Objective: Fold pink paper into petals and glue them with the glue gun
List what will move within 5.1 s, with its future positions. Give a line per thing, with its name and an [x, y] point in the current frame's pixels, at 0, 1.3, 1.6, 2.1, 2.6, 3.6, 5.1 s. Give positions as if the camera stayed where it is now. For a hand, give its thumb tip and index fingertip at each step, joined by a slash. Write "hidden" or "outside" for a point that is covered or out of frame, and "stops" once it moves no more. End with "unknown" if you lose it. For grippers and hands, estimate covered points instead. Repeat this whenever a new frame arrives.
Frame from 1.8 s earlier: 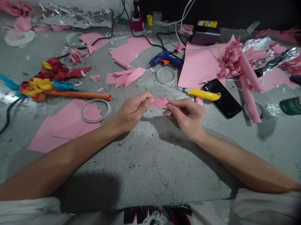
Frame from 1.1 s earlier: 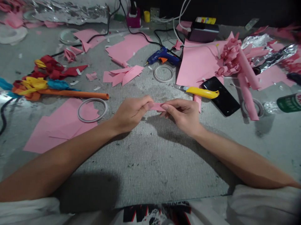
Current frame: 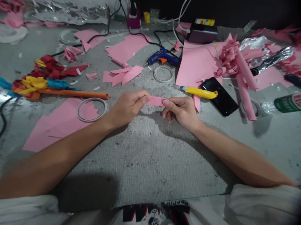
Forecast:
folded pink paper strip: [156, 101] [157, 98] [157, 97] [158, 94] [157, 100] [157, 101] [158, 99]
left hand: [150, 97]/[144, 108] [149, 103]/[150, 94] [148, 97]/[150, 92] [153, 97]/[148, 93] [158, 100]/[160, 101] [159, 100]/[158, 103] [152, 103]/[149, 97]
right hand: [162, 101]/[163, 114] [165, 100]/[163, 110] [163, 101]/[161, 102] [169, 94]/[172, 94] [165, 99]/[165, 99] [163, 101]/[165, 100] [167, 97]/[167, 99]

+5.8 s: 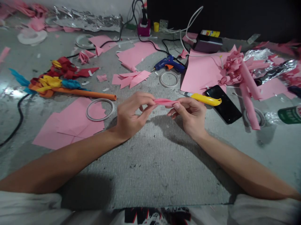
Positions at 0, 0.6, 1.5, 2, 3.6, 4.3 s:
folded pink paper strip: [165, 102] [164, 103] [162, 112] [162, 109] [195, 106] [193, 115]
left hand: [154, 105]/[155, 107] [157, 105]/[156, 103] [157, 109]/[149, 118] [155, 107]/[150, 116] [184, 112]/[186, 113] [190, 114]/[189, 113]
right hand: [173, 103]/[174, 105] [173, 104]/[173, 106] [166, 111]/[164, 116] [165, 111]/[165, 120] [153, 150]/[162, 150] [194, 100]/[187, 101]

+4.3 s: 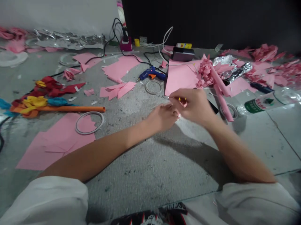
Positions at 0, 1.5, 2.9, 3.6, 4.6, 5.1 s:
folded pink paper strip: [178, 116] [176, 110] [176, 110] [176, 110] [176, 110] hidden
folded pink paper petal: hidden hidden [138, 105] [149, 110] [151, 111] [153, 108]
folded pink paper petal: hidden hidden [104, 121] [106, 112] [146, 125] [149, 121]
folded pink paper petal: hidden hidden [118, 114] [118, 114] [118, 114] [126, 97]
left hand: [175, 116]/[175, 115] [121, 85]/[118, 83] [136, 103]/[133, 106] [109, 117]/[98, 123] [140, 127]/[137, 125] [133, 114]/[132, 99]
right hand: [174, 104]/[170, 105] [152, 126]/[151, 129] [150, 122]/[148, 108] [149, 113]/[154, 121] [152, 119]/[152, 121] [154, 115]/[155, 117]

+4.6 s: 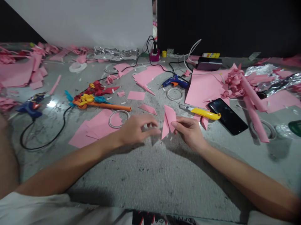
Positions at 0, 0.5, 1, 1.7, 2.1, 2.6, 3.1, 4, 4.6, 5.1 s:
folded pink paper petal: [171, 116] [173, 114] [174, 113] [175, 112] [170, 117] [167, 118] [166, 118] [167, 119] stops
folded pink paper petal: [148, 109] [150, 101] [151, 96] [163, 114] [166, 116] [165, 117] [165, 117] hidden hidden hidden
left hand: [159, 129]/[156, 127] [153, 117]/[154, 103] [153, 106]/[154, 97] [166, 118]/[164, 118] [166, 120]/[167, 120] [168, 122]/[168, 121] [167, 122]/[167, 122] [167, 124]/[168, 124] stops
right hand: [171, 124]/[171, 126] [173, 120]/[173, 123] [173, 120]/[174, 122] [174, 118]/[173, 120] [169, 123]/[171, 123] [170, 122]/[171, 124] [169, 123]/[170, 124] [170, 124]/[172, 124] [168, 125]/[172, 124] [169, 126]/[167, 125]

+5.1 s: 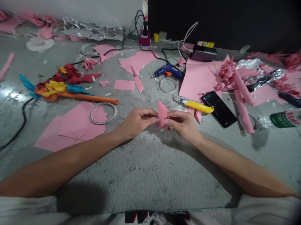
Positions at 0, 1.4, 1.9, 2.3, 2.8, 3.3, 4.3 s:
folded pink paper petal: [162, 114] [164, 116] [164, 117] [166, 114] [170, 115] [163, 116] [160, 115]
right hand: [162, 121]/[161, 120] [164, 117]/[167, 123] [163, 117]/[166, 123] [166, 116]/[168, 120] [167, 119]/[167, 110] [170, 116]/[166, 112] [168, 114]/[166, 113]

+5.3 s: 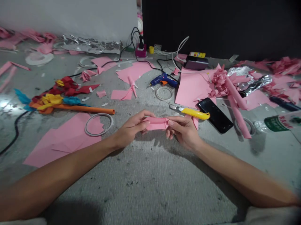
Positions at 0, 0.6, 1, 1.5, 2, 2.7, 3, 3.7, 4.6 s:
folded pink paper petal: [157, 123] [157, 125] [157, 122] [159, 122] [158, 123] [157, 131] [156, 131] [155, 120] [158, 122]
left hand: [151, 122]/[155, 121] [151, 123]/[151, 124] [154, 126]/[155, 123] [152, 123]/[153, 121] [154, 127]/[155, 126] [159, 133]/[158, 127] [156, 131]/[157, 128] [153, 124]/[153, 116] [150, 123]/[147, 123]
right hand: [167, 123]/[163, 121] [166, 124]/[162, 122] [166, 123]/[164, 120] [163, 129]/[163, 120] [163, 126]/[163, 122] [163, 129]/[160, 130] [160, 134]/[161, 130] [166, 123]/[166, 120] [166, 123]/[165, 121]

